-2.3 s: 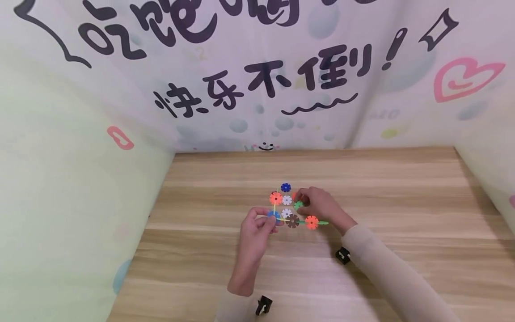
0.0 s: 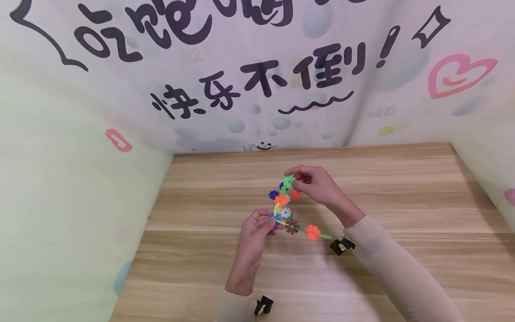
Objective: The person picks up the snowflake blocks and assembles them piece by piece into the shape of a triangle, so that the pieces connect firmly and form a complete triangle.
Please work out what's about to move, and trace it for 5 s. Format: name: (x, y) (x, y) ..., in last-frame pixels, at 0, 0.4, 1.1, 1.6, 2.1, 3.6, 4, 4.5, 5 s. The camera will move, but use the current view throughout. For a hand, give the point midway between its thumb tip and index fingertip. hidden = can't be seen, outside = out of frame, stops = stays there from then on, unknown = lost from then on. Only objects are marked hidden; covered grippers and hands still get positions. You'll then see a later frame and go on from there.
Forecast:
multicolored snowflake block chain: (278, 218) (277, 219) (277, 218) (279, 222) (277, 219) (282, 209) (288, 210) (293, 214) (300, 219)
light green snowflake block: (288, 182) (287, 182) (287, 184) (288, 185) (290, 186) (265, 176) (268, 179) (270, 186) (274, 191)
left hand: (274, 215) (273, 215) (273, 215) (276, 218) (274, 216) (280, 210) (284, 212) (288, 216) (277, 209)
right hand: (289, 180) (288, 180) (287, 182) (287, 183) (288, 183) (308, 190) (312, 190) (318, 189) (324, 189)

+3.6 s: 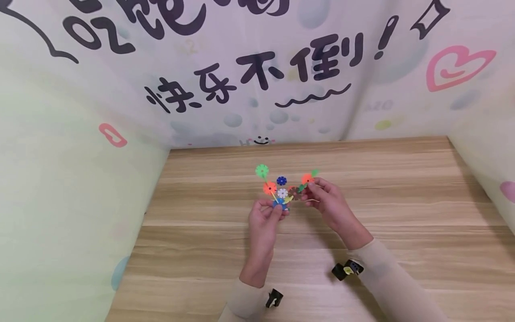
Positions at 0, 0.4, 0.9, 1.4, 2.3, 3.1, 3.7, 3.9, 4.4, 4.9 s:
multicolored snowflake block chain: (279, 204) (285, 205) (290, 209) (298, 214) (300, 217) (288, 204) (292, 203) (296, 203) (304, 205) (303, 206)
light green snowflake block: (262, 171) (265, 174) (267, 181) (271, 186) (266, 204) (254, 202) (258, 202) (261, 201) (269, 202) (271, 203)
orange snowflake block: (293, 191) (293, 191) (293, 191) (293, 191) (293, 191) (298, 190) (301, 189) (310, 179) (292, 173) (277, 187)
left hand: (277, 205) (281, 207) (285, 211) (274, 204) (266, 205) (253, 205) (257, 204) (260, 204) (269, 206) (270, 206)
right hand: (305, 184) (310, 185) (315, 184) (322, 184) (313, 182) (294, 192) (300, 192) (307, 178) (290, 173) (275, 187)

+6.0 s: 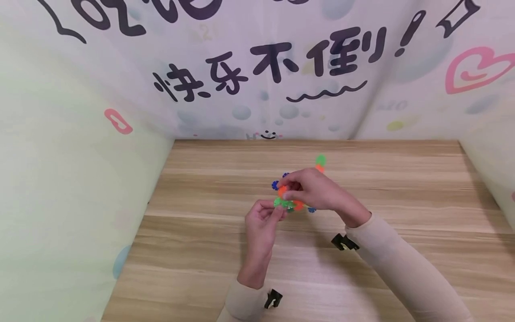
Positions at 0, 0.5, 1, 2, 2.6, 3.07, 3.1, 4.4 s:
multicolored snowflake block chain: (311, 208) (305, 210) (290, 204) (287, 203) (293, 206) (311, 210) (312, 209) (319, 217)
light green snowflake block: (280, 203) (278, 205) (258, 202) (251, 200) (257, 202) (275, 202) (277, 202) (281, 202)
orange snowflake block: (283, 191) (280, 193) (259, 193) (251, 191) (258, 193) (276, 193) (278, 192) (282, 192)
white snowflake block: (289, 204) (289, 204) (289, 204) hidden (322, 171) (292, 169) (291, 170) (288, 180)
left hand: (279, 206) (278, 207) (259, 205) (251, 203) (257, 205) (275, 206) stops
right hand: (279, 194) (276, 196) (300, 159) (291, 207) (318, 169) (292, 166) (290, 168) (285, 178)

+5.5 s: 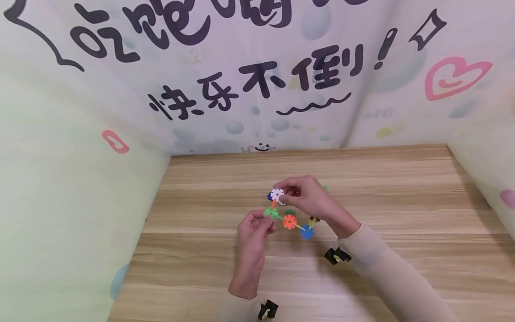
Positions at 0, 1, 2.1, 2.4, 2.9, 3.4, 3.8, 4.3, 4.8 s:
multicolored snowflake block chain: (307, 232) (276, 262) (270, 250) (272, 248) (276, 243) stops
light green snowflake block: (272, 214) (262, 223) (267, 211) (270, 207) (274, 204) (274, 203) (274, 203) (272, 204) (270, 206)
orange snowflake block: (274, 205) (270, 219) (275, 207) (277, 206) stops
white snowflake block: (278, 195) (278, 214) (283, 206) (286, 204) (290, 200) (290, 198) (290, 198) (289, 200) (286, 199)
white snowflake block: (282, 201) (282, 201) (295, 197) (297, 196) (301, 193) (300, 195) (300, 195) (299, 197) (295, 196)
left hand: (271, 214) (262, 220) (264, 207) (267, 204) (271, 200) (271, 198) (270, 198) (270, 200) (267, 202)
right hand: (276, 194) (287, 197) (292, 195) (296, 194) (302, 193) (299, 194) (301, 192) (300, 197) (296, 192)

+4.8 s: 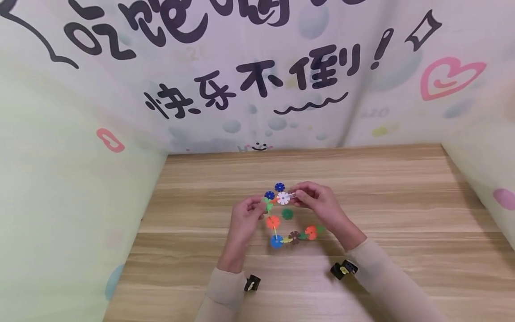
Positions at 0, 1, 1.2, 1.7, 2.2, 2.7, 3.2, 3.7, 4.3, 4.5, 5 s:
light green snowflake block: (267, 205) (260, 205) (259, 205) (259, 205) (260, 205) (262, 205) (264, 205) (264, 206) (265, 209) (261, 210) (252, 211)
orange snowflake block: (275, 201) (267, 202) (267, 202) (266, 201) (267, 201) (269, 202) (271, 202) (272, 203) (272, 204) (267, 203) (256, 204)
white snowflake block: (283, 199) (276, 199) (276, 199) (275, 200) (276, 198) (278, 199) (280, 200) (280, 201) (280, 201) (274, 199) (263, 198)
white snowflake block: (292, 195) (285, 195) (284, 195) (285, 196) (286, 196) (288, 196) (290, 196) (290, 198) (289, 197) (281, 193) (270, 191)
teal green snowflake block: (287, 214) (287, 214) (287, 214) (292, 212) (301, 192) (298, 193) (299, 195) (299, 196) (295, 191) (288, 188) (274, 186)
left hand: (264, 201) (257, 201) (257, 201) (257, 201) (257, 201) (259, 201) (261, 201) (261, 201) (262, 206) (258, 206) (248, 209)
right hand: (294, 191) (284, 212) (284, 214) (290, 209) (299, 191) (297, 193) (296, 194) (296, 195) (293, 190) (288, 183) (284, 182)

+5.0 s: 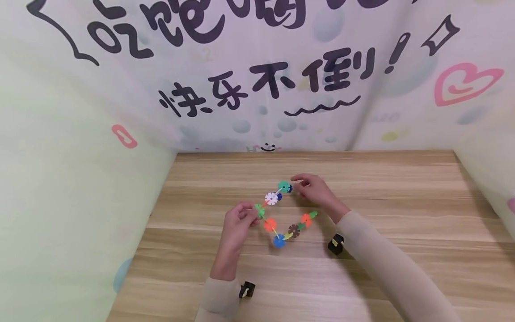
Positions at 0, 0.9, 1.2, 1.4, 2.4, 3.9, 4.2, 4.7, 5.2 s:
multicolored snowflake block chain: (279, 241) (280, 242) (280, 242) (280, 242) (283, 245) (274, 242) (269, 246) (264, 245) (260, 245)
light green snowflake block: (260, 210) (260, 211) (261, 212) (261, 211) (264, 212) (253, 214) (251, 214) (245, 214) (241, 215)
orange snowflake block: (265, 204) (266, 205) (266, 205) (267, 205) (269, 205) (258, 206) (256, 207) (250, 208) (245, 209)
white snowflake block: (272, 199) (272, 200) (273, 200) (274, 199) (276, 200) (264, 200) (263, 203) (256, 202) (251, 203)
white snowflake block: (278, 191) (279, 193) (280, 193) (281, 192) (284, 194) (269, 193) (270, 196) (263, 196) (258, 197)
teal green snowflake block: (284, 187) (285, 188) (286, 188) (287, 188) (290, 189) (275, 187) (276, 192) (269, 191) (263, 192)
dark blue snowflake block: (289, 189) (292, 193) (295, 192) (297, 185) (297, 183) (281, 182) (283, 186) (274, 186) (269, 186)
left hand: (257, 208) (257, 209) (258, 208) (258, 208) (260, 210) (250, 211) (248, 210) (243, 211) (237, 212)
right hand: (292, 183) (291, 193) (294, 190) (297, 183) (296, 180) (287, 185) (280, 195) stops

